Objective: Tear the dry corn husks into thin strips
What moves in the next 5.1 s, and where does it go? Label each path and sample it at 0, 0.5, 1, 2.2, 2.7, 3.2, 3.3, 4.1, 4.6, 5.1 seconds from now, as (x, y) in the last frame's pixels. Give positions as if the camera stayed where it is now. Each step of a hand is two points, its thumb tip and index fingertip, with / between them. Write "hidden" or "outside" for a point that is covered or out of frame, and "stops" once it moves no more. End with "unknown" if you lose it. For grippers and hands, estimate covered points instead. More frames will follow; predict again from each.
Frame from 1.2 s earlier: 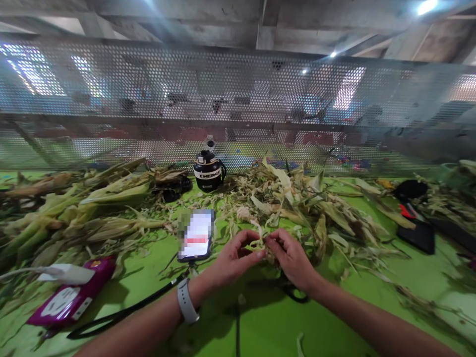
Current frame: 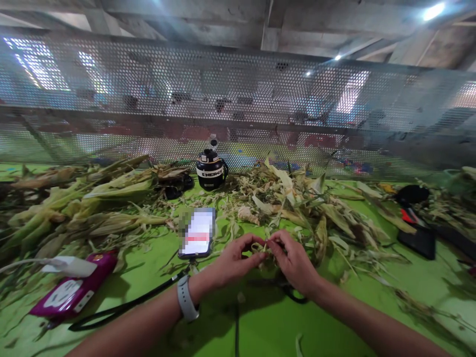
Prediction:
small pale corn husk piece: (264, 250) (261, 243) (263, 247) (262, 256) (261, 259) (259, 262) (259, 264) (260, 261) (257, 256) (263, 253)
left hand: (265, 255)/(268, 249) (265, 249)/(261, 244) (267, 256)/(267, 251) (261, 265)/(264, 266) (262, 268)/(263, 271) (265, 274)/(267, 273) (266, 277)/(267, 275) (266, 266)/(269, 264) (262, 260)/(266, 256) (259, 258)/(270, 252)
right hand: (268, 241)/(269, 248) (267, 254)/(263, 249) (265, 251)/(262, 240) (260, 257)/(266, 251) (258, 256)/(265, 251) (259, 260)/(263, 257) (260, 265)/(262, 263) (264, 260)/(264, 258) (262, 253)/(264, 244) (264, 251)/(260, 240)

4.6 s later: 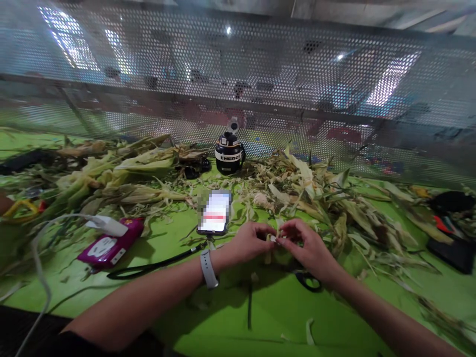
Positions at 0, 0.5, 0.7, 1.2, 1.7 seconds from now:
left hand: (277, 246)/(280, 243) (275, 243)/(286, 239) (273, 226)/(276, 231) (277, 223)/(271, 234) (279, 228)/(281, 234)
right hand: (278, 239)/(280, 231) (280, 238)/(276, 227) (281, 232)/(279, 234) (285, 228)/(283, 226) (289, 227)/(287, 222)

